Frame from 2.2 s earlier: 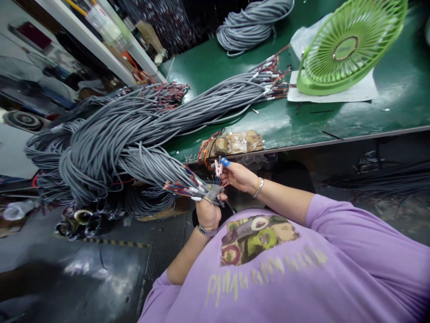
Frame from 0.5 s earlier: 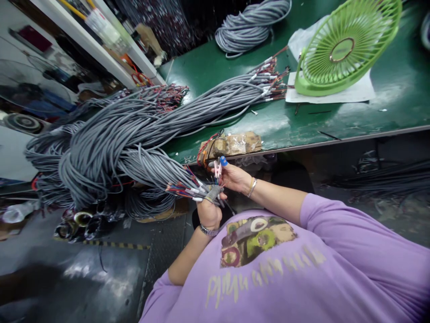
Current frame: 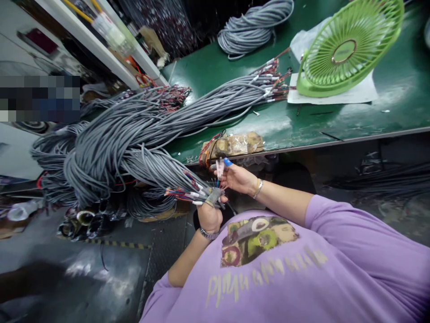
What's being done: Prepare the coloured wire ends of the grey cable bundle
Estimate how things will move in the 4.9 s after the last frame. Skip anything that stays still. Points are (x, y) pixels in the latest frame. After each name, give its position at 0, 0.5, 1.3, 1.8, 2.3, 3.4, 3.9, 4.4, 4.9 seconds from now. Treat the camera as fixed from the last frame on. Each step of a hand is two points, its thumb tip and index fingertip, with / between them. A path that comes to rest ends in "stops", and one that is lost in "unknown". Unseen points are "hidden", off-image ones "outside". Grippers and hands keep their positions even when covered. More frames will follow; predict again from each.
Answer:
left hand: (215, 188)/(219, 196) (221, 188)/(223, 199) (220, 190)/(224, 200) (220, 192)/(222, 199) (223, 191)/(223, 200) (220, 185)/(221, 190) (221, 186)/(222, 190) (222, 184)/(222, 191) (218, 186)/(220, 197)
right hand: (223, 156)/(216, 169) (218, 187)/(225, 186) (223, 189)/(222, 189) (232, 169)/(235, 169) (219, 189)/(225, 188) (221, 158)/(220, 172) (221, 154)/(217, 170) stops

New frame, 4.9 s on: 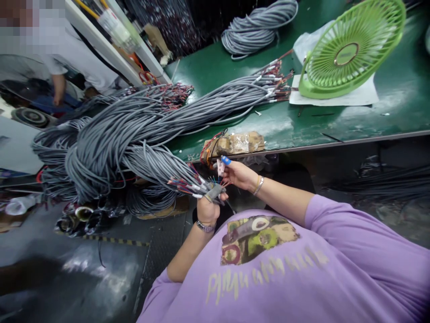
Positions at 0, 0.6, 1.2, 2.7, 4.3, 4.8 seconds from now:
right hand: (221, 155)/(216, 167) (224, 152)/(218, 169) (224, 153)/(217, 167) (224, 186)/(228, 185) (218, 186)/(224, 187) (220, 185)/(224, 187)

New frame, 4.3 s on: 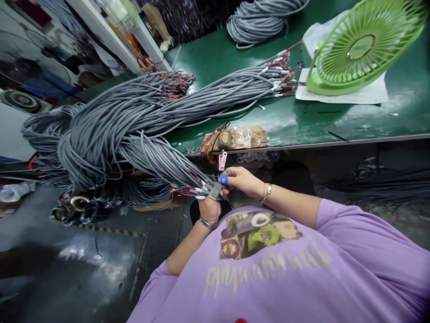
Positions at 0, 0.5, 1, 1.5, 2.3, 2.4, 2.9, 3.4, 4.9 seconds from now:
left hand: (219, 184)/(219, 186) (218, 183)/(217, 184) (219, 182)/(216, 184) (215, 182)/(218, 190) (221, 177)/(224, 183) (221, 176)/(223, 183) (223, 178)/(224, 185) (223, 181)/(222, 192) (225, 185)/(224, 196)
right hand: (217, 180)/(223, 182) (220, 180)/(224, 182) (218, 181)/(224, 181) (225, 167)/(228, 175) (221, 152)/(219, 161) (223, 150)/(218, 160) (226, 147)/(217, 160) (221, 154)/(218, 164) (233, 163)/(232, 167)

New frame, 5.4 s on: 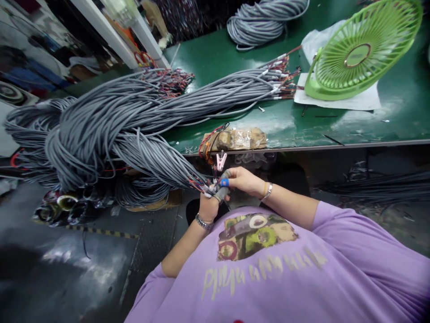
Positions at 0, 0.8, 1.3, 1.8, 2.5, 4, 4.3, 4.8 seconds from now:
left hand: (227, 188)/(226, 196) (218, 176)/(220, 185) (218, 180)/(219, 189) (217, 177)/(219, 186) (217, 178)/(219, 190) (222, 181)/(222, 191) (223, 185)/(223, 194) (229, 189)/(229, 196)
right hand: (218, 184)/(223, 184) (221, 148)/(215, 162) (225, 147)/(216, 162) (220, 150)/(215, 162) (223, 151)/(216, 161) (227, 150)/(219, 164) (222, 172)/(225, 179) (222, 186)/(225, 185)

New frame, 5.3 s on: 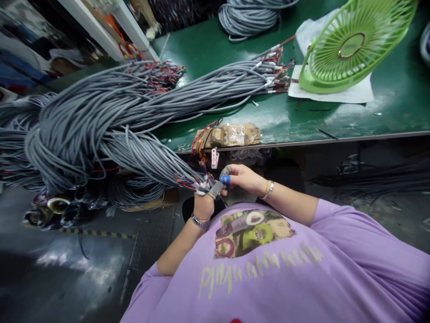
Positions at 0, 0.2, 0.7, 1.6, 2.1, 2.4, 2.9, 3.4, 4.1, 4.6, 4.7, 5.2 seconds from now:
left hand: (222, 184)/(221, 189) (225, 188)/(223, 193) (215, 181)/(217, 186) (219, 177)/(219, 185) (219, 176)/(219, 183) (218, 178)/(218, 187) (216, 177)/(217, 184) (217, 176)/(217, 183) (212, 174)/(215, 182) (213, 174)/(215, 180) (213, 174)/(214, 181) (209, 177)/(213, 187)
right hand: (220, 180)/(224, 179) (215, 183)/(221, 182) (219, 167)/(223, 174) (216, 142)/(211, 158) (217, 143)/(211, 158) (220, 142)/(210, 158) (218, 146)/(213, 161) (217, 142)/(210, 158) (217, 150)/(214, 161) (217, 144)/(211, 158) stops

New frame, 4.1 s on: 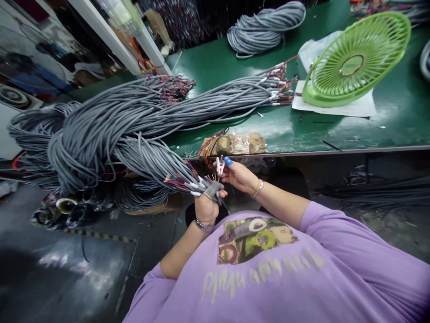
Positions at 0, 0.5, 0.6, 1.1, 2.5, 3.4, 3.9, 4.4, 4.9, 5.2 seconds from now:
grey cable bundle with coloured wire ends: (158, 162) (158, 162) (159, 162) (158, 164) (160, 165) (153, 181) (149, 185) (149, 173) (160, 167) (157, 165)
left hand: (217, 181)/(220, 188) (218, 180)/(219, 187) (218, 181)/(219, 187) (214, 183)/(217, 194) (215, 187)/(217, 194) (230, 203)/(223, 188) (180, 228)/(185, 215) (201, 194)/(204, 188) (223, 190)/(222, 191) (217, 190)/(218, 195)
right hand: (222, 157)/(220, 168) (223, 152)/(217, 165) (223, 151)/(216, 163) (224, 154)/(216, 165) (232, 154)/(225, 166) (216, 209)/(214, 201) (242, 192)/(237, 186) (218, 202)/(223, 199) (217, 205)/(221, 203) (221, 190)/(226, 190)

